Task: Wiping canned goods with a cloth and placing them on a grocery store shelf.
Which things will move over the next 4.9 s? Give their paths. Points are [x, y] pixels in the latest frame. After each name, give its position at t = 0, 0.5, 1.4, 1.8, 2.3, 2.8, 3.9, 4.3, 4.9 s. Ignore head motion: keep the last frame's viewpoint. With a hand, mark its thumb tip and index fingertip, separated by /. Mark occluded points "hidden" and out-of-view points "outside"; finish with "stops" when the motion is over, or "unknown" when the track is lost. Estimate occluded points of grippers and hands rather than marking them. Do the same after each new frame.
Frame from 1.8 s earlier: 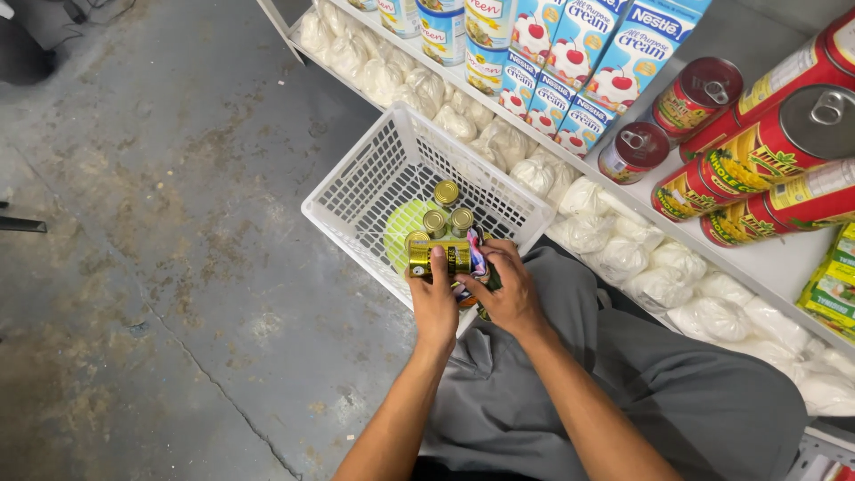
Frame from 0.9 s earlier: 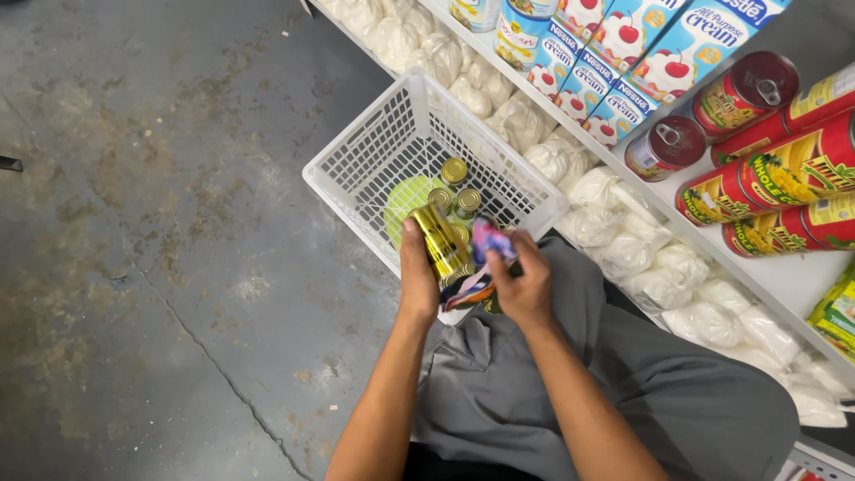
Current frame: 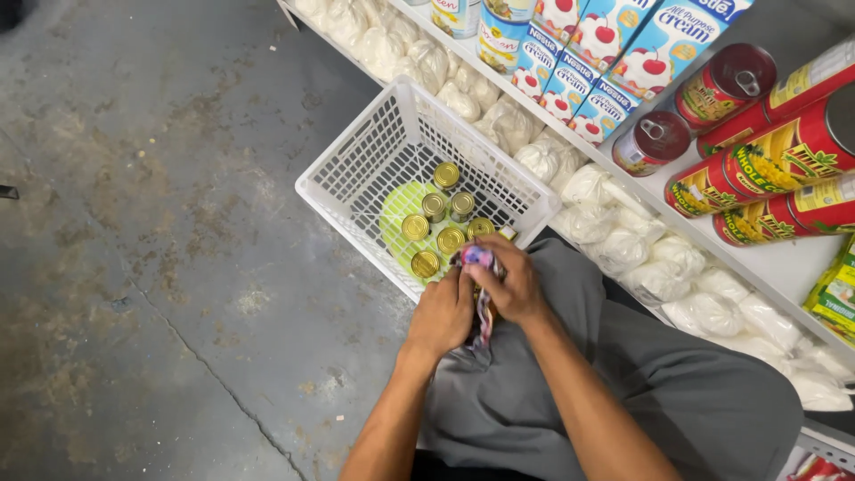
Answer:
colorful floral cloth: [481, 278] [476, 287] [454, 253] [503, 304] [520, 305] [607, 264] [362, 196] stops
tall gold can: [470, 291] [477, 279] [490, 256] [490, 246] [418, 231] [385, 214] [421, 213] [420, 204] [431, 202]
tall gold can: [461, 206] [461, 206] [461, 206] [461, 206] [461, 206] [461, 206] [439, 208] [453, 174] [735, 218]
left hand: [467, 285]/[464, 270] [469, 280]/[459, 277] [494, 281]/[461, 250] [500, 272]/[457, 227] [444, 241]/[414, 222] [401, 213]/[375, 208] [437, 223]/[413, 206] [436, 211]/[417, 194] [431, 219]/[424, 192]
right hand: [472, 266]/[469, 256] [471, 246]/[483, 263] [518, 263]/[485, 245] [519, 255]/[489, 249] [557, 256]/[561, 239] [706, 241]/[687, 230] [441, 230]/[445, 202] [449, 207]/[460, 174] [736, 286]/[823, 244]

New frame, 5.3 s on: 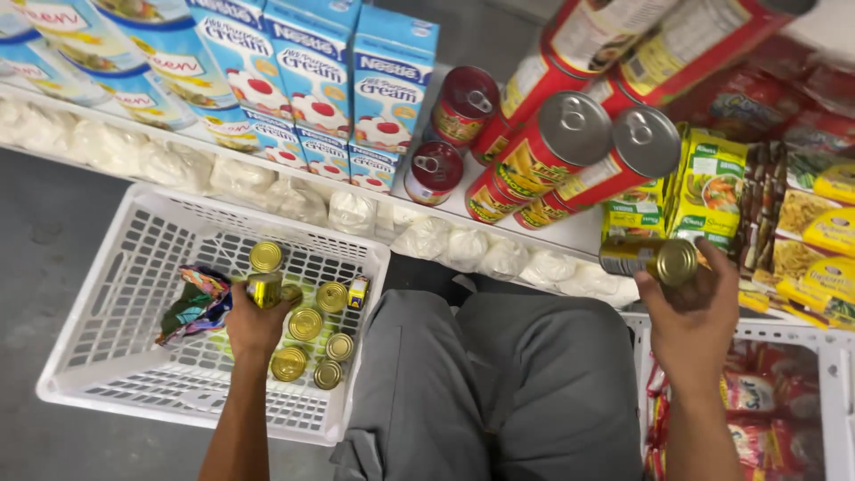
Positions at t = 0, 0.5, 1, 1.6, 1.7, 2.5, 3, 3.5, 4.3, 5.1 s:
tall gold can: [265, 291] [304, 365] [390, 348] [395, 342] [396, 339] [391, 336] [405, 325] [417, 319] [693, 156] hidden
tall gold can: [289, 294] [367, 309] [438, 308] [443, 308] [445, 309] [676, 242] [621, 151] hidden hidden hidden
tall gold can: [648, 259] [619, 304] [650, 271] [620, 249] [605, 243] stops
left hand: [292, 300]/[248, 285] [332, 340]/[311, 325] [424, 332]/[390, 318] [427, 331]/[392, 313] [427, 332]/[396, 315] [360, 323]/[394, 310] [409, 333]/[384, 293] [428, 326]/[401, 295] [441, 320]/[460, 318] [305, 333]/[299, 327]
right hand: [645, 276]/[697, 240] [627, 303]/[637, 272] [633, 269]/[660, 240] [597, 252]/[635, 222] [614, 267]/[665, 234] [662, 252]/[701, 210] [595, 182]/[611, 132] [687, 176]/[692, 159] [646, 179]/[674, 143] unknown

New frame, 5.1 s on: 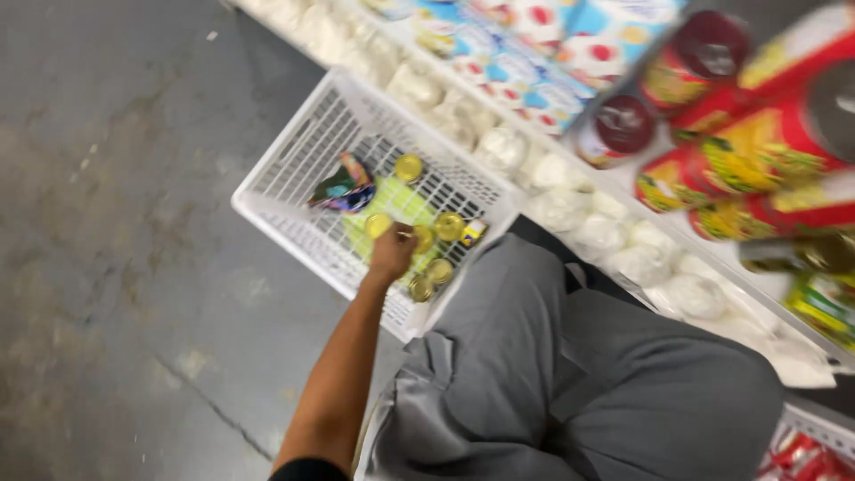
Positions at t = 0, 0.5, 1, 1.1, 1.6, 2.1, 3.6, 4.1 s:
tall gold can: [440, 271] [440, 271] [440, 271] [440, 271] hidden hidden outside [836, 195]
tall gold can: [421, 289] hidden hidden hidden hidden [413, 281] [689, 346] outside
left hand: [417, 238]/[412, 232] [439, 295]/[437, 257] [433, 288]/[437, 261] [426, 280]/[422, 260] [433, 286]/[426, 272] [424, 281]/[412, 278] [604, 329]/[580, 277] outside

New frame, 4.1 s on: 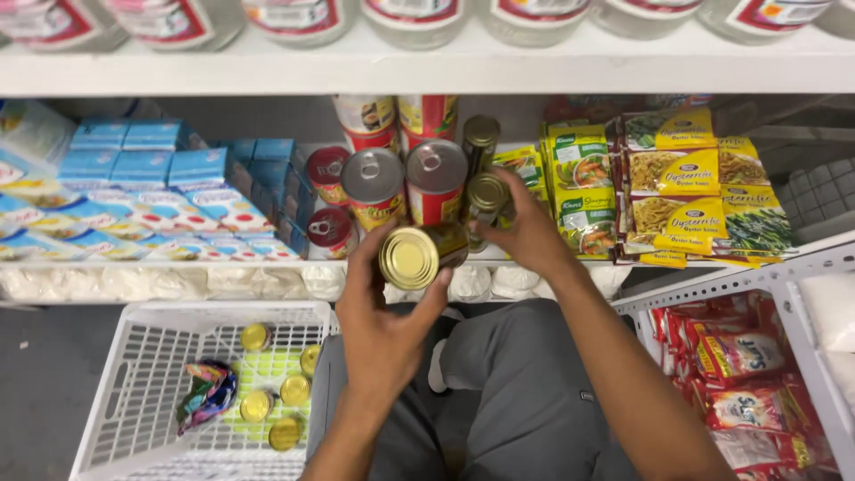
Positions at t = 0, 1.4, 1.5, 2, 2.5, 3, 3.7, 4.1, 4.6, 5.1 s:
tall gold can: [485, 200] [509, 179] [515, 185] hidden hidden hidden [480, 195] [480, 193] [490, 193] [500, 188]
tall gold can: [419, 254] [473, 150] [489, 154] [510, 168] [503, 182] [503, 192] [489, 156] stops
left hand: [445, 277]/[391, 221] [501, 169]/[466, 118] [512, 177]/[479, 128] [516, 191]/[501, 134] [488, 177]/[485, 150] [482, 175]/[475, 153] [451, 194]/[440, 200] [455, 290]/[451, 308] [391, 327]/[389, 339] [493, 287]/[461, 254]
right hand: [473, 228]/[492, 173] [487, 203]/[510, 165] [490, 202]/[511, 169] [483, 203]/[488, 186] [485, 218]/[488, 204] [489, 206]/[492, 175] [482, 209]/[486, 181] [484, 208]/[492, 173] [484, 205]/[501, 187] [492, 201]/[509, 179]

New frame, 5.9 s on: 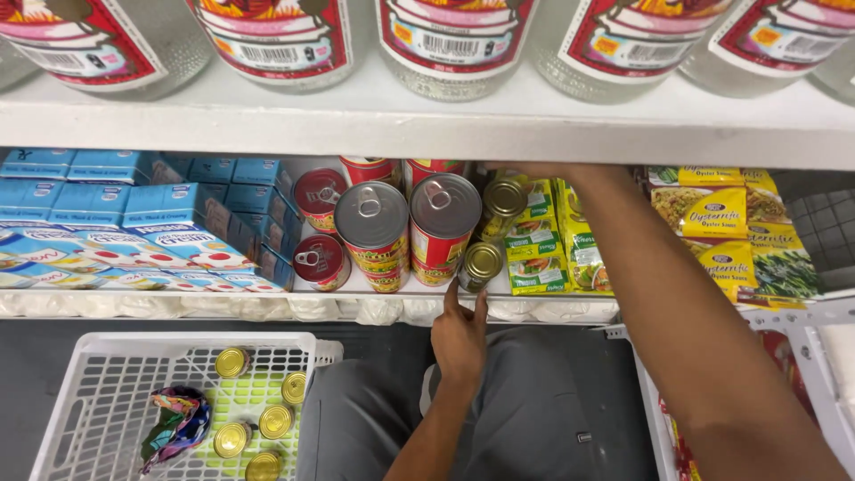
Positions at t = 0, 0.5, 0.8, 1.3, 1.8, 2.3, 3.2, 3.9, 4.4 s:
colorful floral cloth: [176, 425] [176, 425] [176, 425] [176, 425] [176, 425] [176, 425] [176, 425] [176, 425] [147, 447]
left hand: [484, 295]/[452, 280] [485, 295]/[453, 279] [482, 294]/[451, 280] [483, 294]/[452, 278] [485, 293]/[453, 278] [484, 291]/[453, 276] [381, 354]/[387, 343] [272, 406]/[263, 407] [214, 436]/[183, 414]
right hand: [483, 163]/[491, 123] [487, 171]/[487, 127] [488, 170]/[490, 136] [483, 162]/[482, 131] [491, 166]/[491, 124] [480, 163]/[483, 130] [533, 250]/[526, 220] [393, 410]/[381, 387] [262, 463]/[259, 453]

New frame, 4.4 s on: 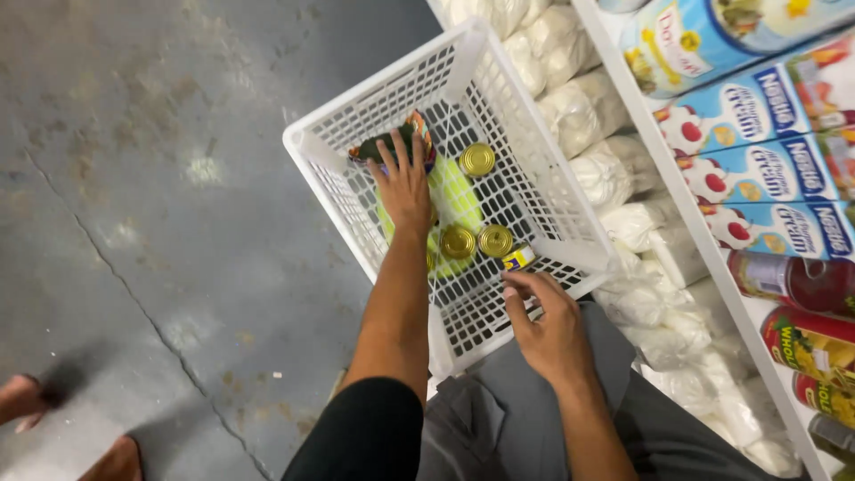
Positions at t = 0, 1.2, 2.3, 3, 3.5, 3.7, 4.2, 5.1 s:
colorful floral cloth: [395, 142] [641, 256] [566, 330] [549, 375] [573, 403] [569, 388] [637, 390] [603, 321]
short gold can with yellow label: hidden [470, 181] [537, 324] [512, 309] [546, 340] [545, 347] [469, 214] [451, 197]
short gold can with yellow label: [445, 259] [445, 259] [445, 259] [445, 259] [445, 259] [445, 259] [445, 259] [430, 239]
left hand: [410, 179]/[412, 135] [496, 170]/[463, 178] [521, 333]/[517, 302] [498, 323]/[508, 325] [547, 354]/[537, 303] [549, 354]/[538, 309] [452, 219]/[456, 218] [471, 254]/[427, 222]
right hand: [510, 291]/[507, 275] [505, 260]/[530, 217] [572, 275]/[563, 257] [529, 317]/[532, 287] [568, 311]/[548, 276] [585, 295]/[547, 273] [675, 310]/[625, 300] [574, 256]/[557, 242]

